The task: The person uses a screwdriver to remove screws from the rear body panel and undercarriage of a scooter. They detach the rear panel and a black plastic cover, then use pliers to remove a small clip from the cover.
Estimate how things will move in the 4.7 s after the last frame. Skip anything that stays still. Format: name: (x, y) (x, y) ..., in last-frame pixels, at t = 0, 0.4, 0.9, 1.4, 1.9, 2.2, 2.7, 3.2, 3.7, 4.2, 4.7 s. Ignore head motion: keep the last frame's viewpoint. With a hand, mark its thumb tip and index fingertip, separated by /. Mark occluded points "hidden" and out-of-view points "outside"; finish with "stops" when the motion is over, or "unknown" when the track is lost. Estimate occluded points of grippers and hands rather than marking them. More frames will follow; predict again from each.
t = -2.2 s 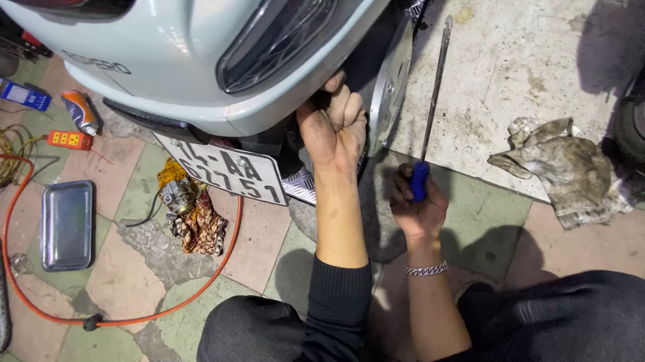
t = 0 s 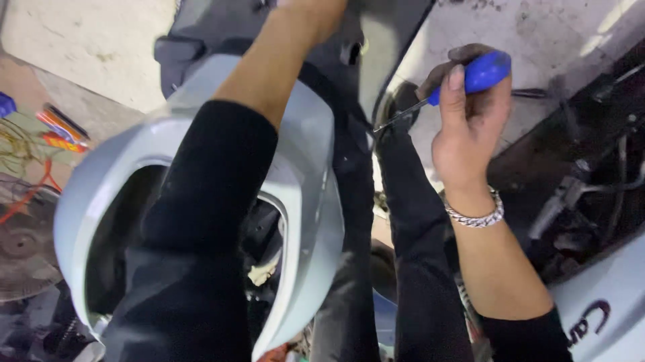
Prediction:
blue-handled long screwdriver: (443, 95) (330, 4) (321, 200) (326, 274) (348, 199) (346, 205) (350, 208) (349, 218) outside (353, 293) (337, 235)
pale blue scooter rear body panel: (297, 171) (297, 171) (149, 201) (221, 273) (231, 234) (234, 235) (249, 213) (257, 205) (318, 261) stops
right hand: (452, 74)/(457, 65) outside (281, 215)/(312, 170) (296, 281)/(317, 256) (342, 212)/(355, 192) (341, 217)/(357, 197) (345, 226)/(361, 205) (343, 229)/(351, 206) outside/(317, 361) (377, 260)/(380, 248) (350, 200)/(347, 193)

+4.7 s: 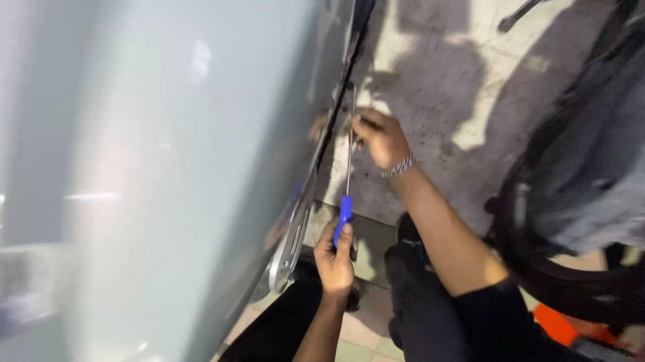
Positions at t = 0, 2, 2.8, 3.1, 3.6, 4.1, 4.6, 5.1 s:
blue-handled long screwdriver: (348, 191) (316, 157) (321, 163) stops
left hand: (349, 227)/(352, 221) (335, 186)/(316, 172) (321, 187)/(333, 185) (323, 190)/(322, 183) (320, 198)/(336, 197) (320, 200)/(335, 191) (324, 201)/(334, 185) (333, 203)/(324, 195)
right hand: (355, 117)/(349, 112) (311, 73)/(299, 86) (311, 123)/(309, 130) (306, 123)/(307, 129) (304, 116)/(306, 117) (302, 114)/(304, 120) (303, 110)/(299, 117) (298, 101)/(297, 117)

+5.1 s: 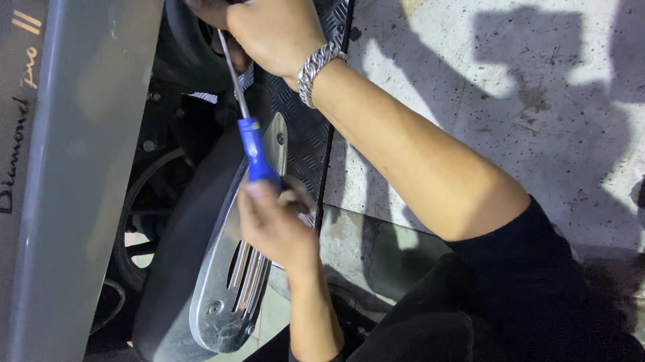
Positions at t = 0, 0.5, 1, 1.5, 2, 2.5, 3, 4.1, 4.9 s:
blue-handled long screwdriver: (246, 117) (242, 120) (241, 122) (247, 120) (306, 104) (344, 171) outside outside outside
left hand: (265, 183)/(262, 172) (233, 187)/(266, 186) (243, 196)/(271, 191) (252, 193)/(279, 179) outside (269, 6)/(263, 21) outside outside outside
right hand: (196, 0)/(217, 43) (209, 1)/(218, 39) outside/(215, 38) (200, 15)/(219, 33) (277, 0)/(284, 5) (312, 100)/(318, 104) outside outside outside

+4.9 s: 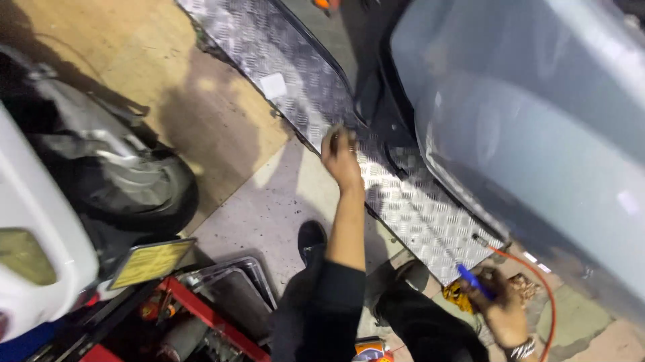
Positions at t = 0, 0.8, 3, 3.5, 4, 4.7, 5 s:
blue-handled long screwdriver: (468, 276) (488, 256) (479, 254) (470, 248) (467, 237) (465, 223) (465, 223)
left hand: (345, 129)/(345, 124) (462, 223)/(463, 210) unknown
right hand: (465, 285)/(470, 280) (499, 272)/(504, 263) (470, 244)/(463, 248) (473, 240)/(472, 250) (471, 244)/(465, 236) (469, 239)/(468, 246) (455, 237)/(460, 224)

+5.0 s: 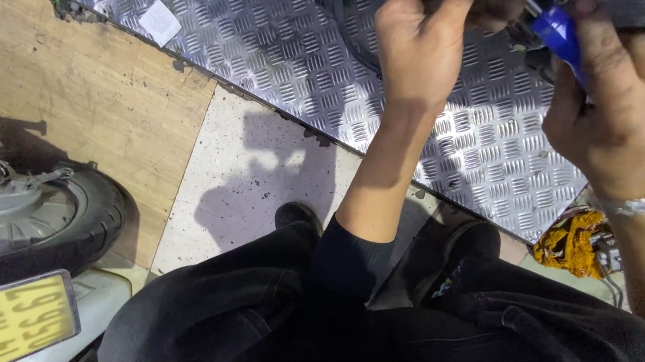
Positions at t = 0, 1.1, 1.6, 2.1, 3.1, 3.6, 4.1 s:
blue-handled long screwdriver: (549, 25) (575, 22) (566, 33) (574, 30) (568, 16) (565, 9) (510, 81)
right hand: (530, 89)/(533, 59) (596, 81)/(517, 103) (628, 81)/(557, 82) (587, 103)/(540, 103) unknown

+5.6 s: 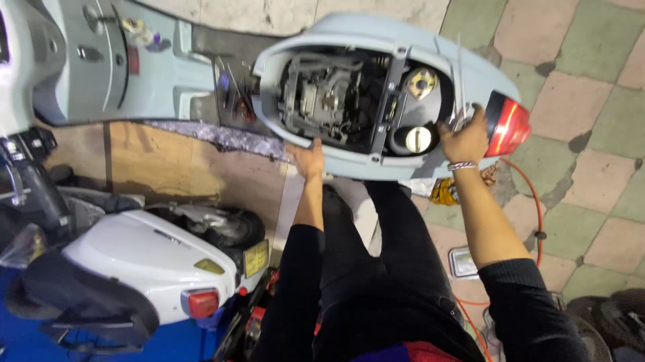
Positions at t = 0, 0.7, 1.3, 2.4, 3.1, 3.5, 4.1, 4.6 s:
blue-handled long screwdriver: (460, 101) (459, 92) (492, 92) hidden (477, 98) (424, 238) (380, 201) (376, 193)
pale blue scooter rear body panel: (383, 99) (385, 99) (400, 97) (406, 110) (388, 133) (366, 123) stops
left hand: (318, 138)/(285, 141) (302, 138)/(280, 141) (302, 133)/(278, 122) (304, 104)/(288, 105) (362, 132)/(353, 107) (361, 203)/(362, 202) (380, 184)/(382, 179) (374, 178)/(376, 175)
right hand: (439, 120)/(479, 102) (447, 129)/(473, 79) (474, 134)/(501, 85) (470, 90)/(495, 45) (459, 101)/(475, 92) (426, 227)/(432, 220) (383, 210)/(381, 200) (378, 199)/(378, 192)

